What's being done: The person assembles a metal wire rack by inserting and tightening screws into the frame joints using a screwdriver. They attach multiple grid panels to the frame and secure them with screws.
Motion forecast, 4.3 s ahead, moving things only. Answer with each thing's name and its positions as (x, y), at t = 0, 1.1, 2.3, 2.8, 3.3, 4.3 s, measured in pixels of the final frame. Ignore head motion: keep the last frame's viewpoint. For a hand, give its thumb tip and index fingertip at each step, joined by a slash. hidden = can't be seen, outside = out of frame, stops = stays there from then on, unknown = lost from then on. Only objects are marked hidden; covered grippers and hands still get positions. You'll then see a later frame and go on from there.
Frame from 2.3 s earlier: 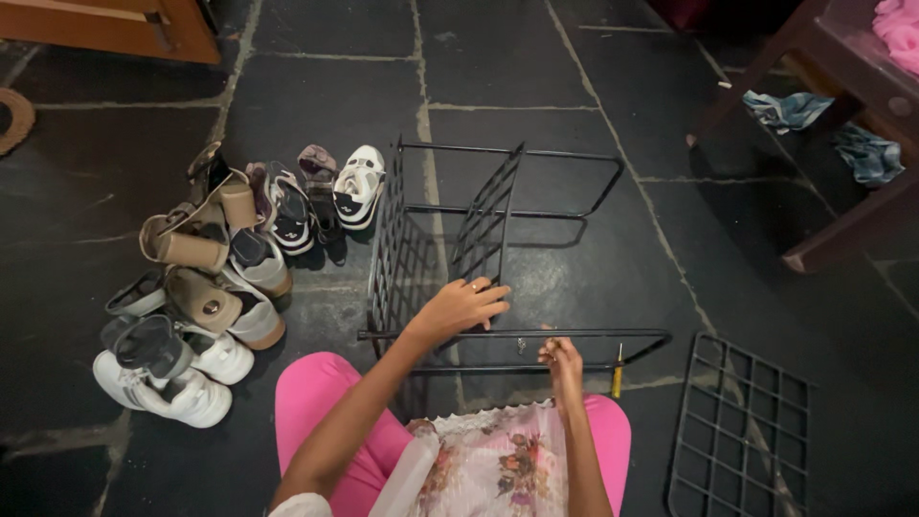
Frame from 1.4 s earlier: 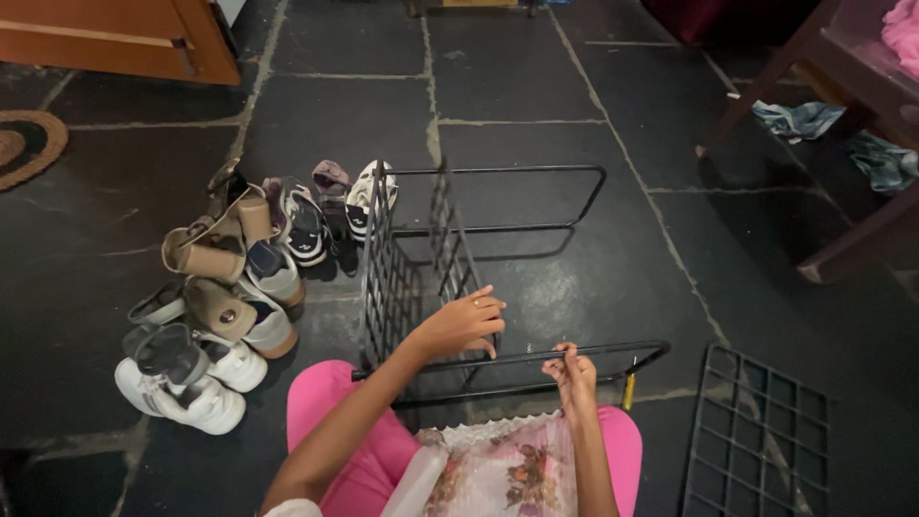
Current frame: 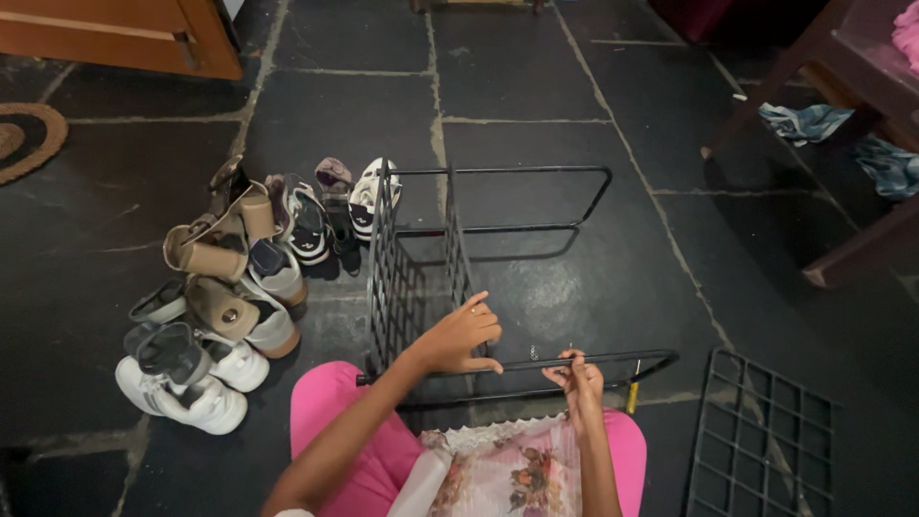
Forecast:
black wire grid panel: (458, 261) (463, 269) (473, 267) (467, 270) (478, 271) (480, 269)
left hand: (499, 374)/(486, 345) (472, 257)/(457, 216) (473, 250)/(466, 240) (469, 252)/(461, 243) (489, 249)/(476, 236) (493, 372)/(494, 358)
right hand: (580, 356)/(565, 360) (578, 352)/(563, 358) (581, 356)/(565, 359) (582, 357)/(564, 357) (584, 351)/(565, 352) (511, 400)/(510, 395)

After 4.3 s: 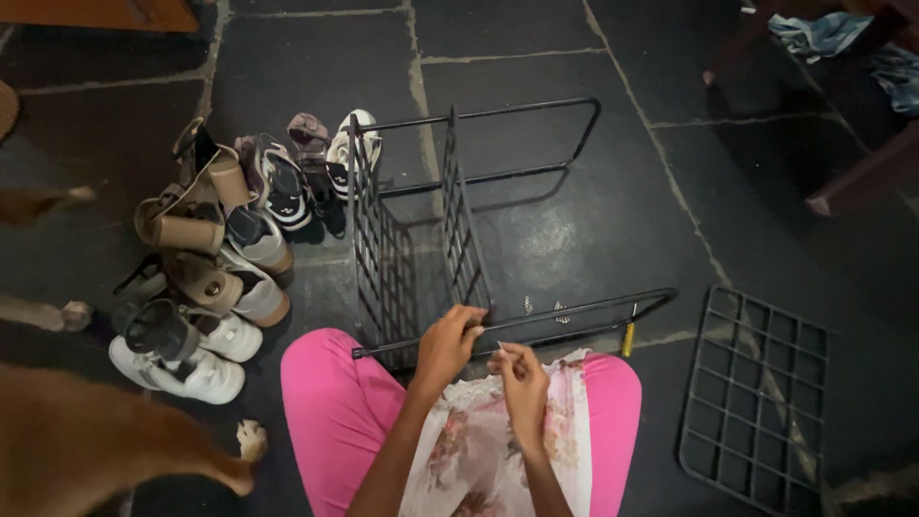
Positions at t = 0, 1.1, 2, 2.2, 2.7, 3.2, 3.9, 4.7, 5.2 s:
left hand: (481, 328)/(481, 313) (483, 338)/(489, 317) (480, 334)/(490, 314) (480, 333)/(491, 312) (491, 335)/(488, 318) (512, 316)/(489, 316) (506, 320)/(489, 325) (497, 321)/(474, 329) (484, 324)/(473, 326)
right hand: (502, 353)/(500, 348) (500, 339)/(499, 340) stops

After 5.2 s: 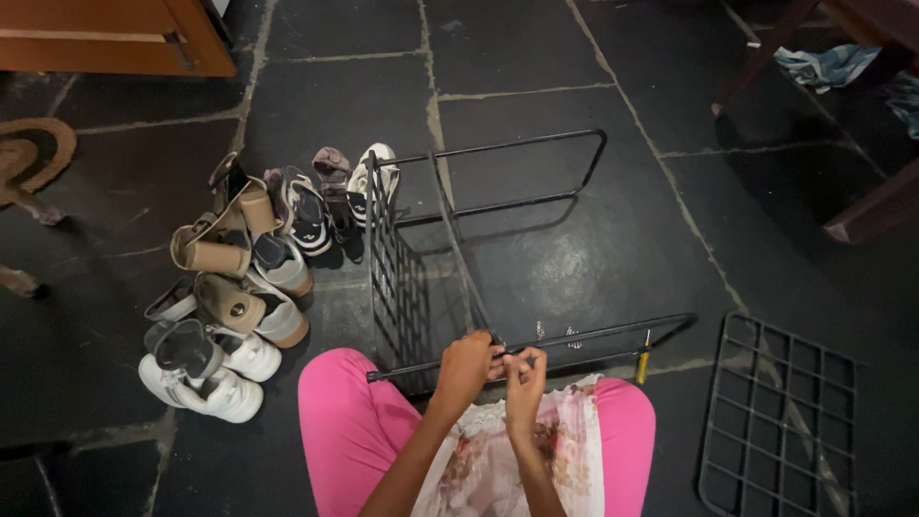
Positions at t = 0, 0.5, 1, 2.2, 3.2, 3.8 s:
left hand: (497, 346)/(486, 349) (497, 346)/(486, 350) (497, 344)/(487, 347) (494, 340)/(483, 340) (498, 368)/(487, 350) (497, 352)/(489, 354)

